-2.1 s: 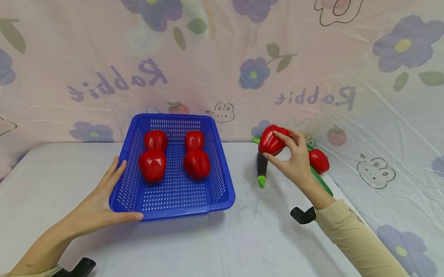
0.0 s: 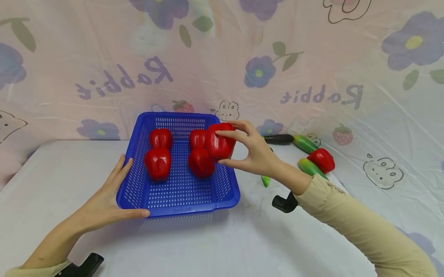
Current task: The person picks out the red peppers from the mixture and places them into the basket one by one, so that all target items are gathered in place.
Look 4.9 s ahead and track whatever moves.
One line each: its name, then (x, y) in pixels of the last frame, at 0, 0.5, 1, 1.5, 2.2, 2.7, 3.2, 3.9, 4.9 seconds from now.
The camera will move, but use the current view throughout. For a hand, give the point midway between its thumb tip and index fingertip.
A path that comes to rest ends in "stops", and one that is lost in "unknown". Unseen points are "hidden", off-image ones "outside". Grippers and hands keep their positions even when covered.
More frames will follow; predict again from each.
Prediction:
red bell pepper: (221, 142) (198, 145) (181, 154) (168, 165) (159, 185) (155, 190) (154, 192) (162, 190) (162, 190)
right hand: (221, 149) (199, 154) (182, 162) (167, 170) (158, 190) (152, 195) (154, 194) (162, 185) (189, 173)

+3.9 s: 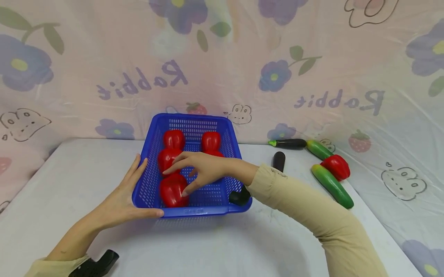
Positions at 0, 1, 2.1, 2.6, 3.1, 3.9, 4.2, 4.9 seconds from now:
right hand: (176, 186) (202, 175) (242, 168) (252, 168) (263, 168) (282, 165) (287, 165) (299, 164)

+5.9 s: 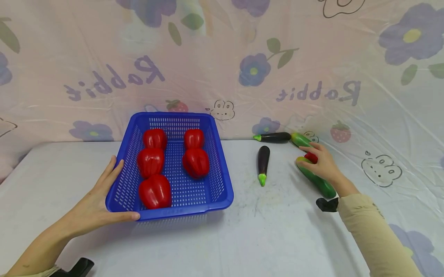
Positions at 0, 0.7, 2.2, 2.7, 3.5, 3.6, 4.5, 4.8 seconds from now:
red bell pepper: (317, 158) (317, 157) (312, 157) (312, 151) (304, 144) (303, 144) (285, 142) (281, 142)
right hand: (303, 157) (314, 155) (314, 156) (313, 148) (306, 140) (304, 140) (286, 141) (282, 141)

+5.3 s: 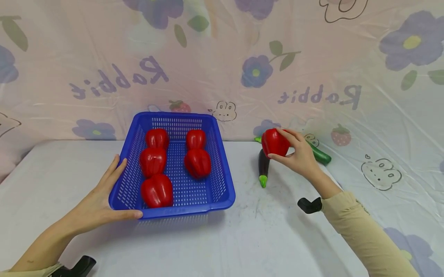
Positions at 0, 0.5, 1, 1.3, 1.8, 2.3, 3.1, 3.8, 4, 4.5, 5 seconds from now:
red bell pepper: (275, 144) (264, 145) (252, 148) (243, 150) (232, 152) (222, 157) (211, 171) (201, 182) (201, 184) stops
right hand: (277, 143) (265, 145) (254, 149) (246, 148) (233, 149) (220, 152) (206, 168) (196, 178) (196, 180) (200, 180) (206, 171)

